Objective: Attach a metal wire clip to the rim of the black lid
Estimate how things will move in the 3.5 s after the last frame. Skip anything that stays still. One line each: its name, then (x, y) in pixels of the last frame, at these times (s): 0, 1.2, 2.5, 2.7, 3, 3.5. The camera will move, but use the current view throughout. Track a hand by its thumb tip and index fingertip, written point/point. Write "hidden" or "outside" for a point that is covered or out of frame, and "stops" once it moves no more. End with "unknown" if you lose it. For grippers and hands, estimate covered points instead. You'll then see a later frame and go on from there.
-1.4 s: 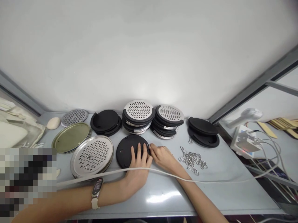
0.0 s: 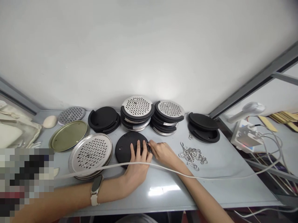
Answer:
left hand: (145, 162)/(148, 149) (146, 161)/(150, 148) (146, 163)/(149, 150) (142, 166)/(147, 151) (135, 169)/(145, 155) (134, 173)/(147, 161)
right hand: (150, 146)/(151, 147) (151, 147)/(155, 153) (150, 147)/(152, 149) stops

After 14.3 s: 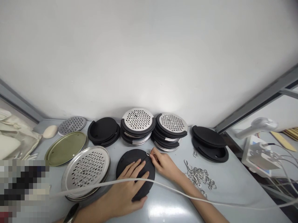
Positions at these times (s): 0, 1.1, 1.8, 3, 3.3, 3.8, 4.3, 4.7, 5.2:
right hand: (151, 155)/(151, 158) (151, 155)/(152, 160) (151, 157)/(152, 161) (152, 158)/(154, 162) (152, 158)/(154, 162) (152, 157)/(153, 161) (151, 155)/(152, 161) (151, 154)/(153, 162) (152, 155)/(154, 163)

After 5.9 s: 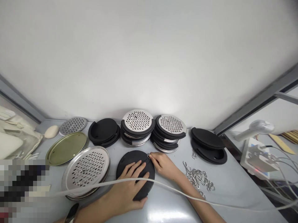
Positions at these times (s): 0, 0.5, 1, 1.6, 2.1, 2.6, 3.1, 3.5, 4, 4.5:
left hand: (145, 197)/(150, 175) (146, 197)/(150, 175) (145, 197)/(150, 174) (140, 195)/(150, 174) stops

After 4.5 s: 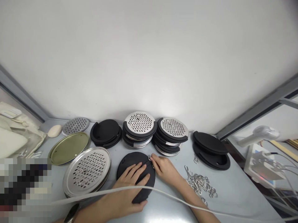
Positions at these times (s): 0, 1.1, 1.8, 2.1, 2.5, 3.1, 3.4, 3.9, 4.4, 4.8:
metal wire clip: (149, 159) (150, 158) (150, 158) (151, 159) (151, 159) (150, 159) (149, 160) (150, 164) (151, 162) (152, 164)
left hand: (141, 196)/(151, 176) (140, 197)/(151, 176) (140, 196)/(151, 176) (140, 196)/(151, 177) (141, 196)/(151, 177) (140, 194)/(150, 175) (141, 196)/(149, 177) (136, 188)/(144, 181) (128, 174)/(129, 182) (135, 174)/(134, 171)
right hand: (152, 159)/(153, 164) (153, 161)/(153, 165) (153, 162)/(152, 165) (153, 164)/(152, 165) (153, 162)/(153, 165) (152, 160)/(154, 168) (152, 161)/(157, 171) (151, 166)/(159, 174) (151, 166)/(156, 172) (153, 166)/(156, 175)

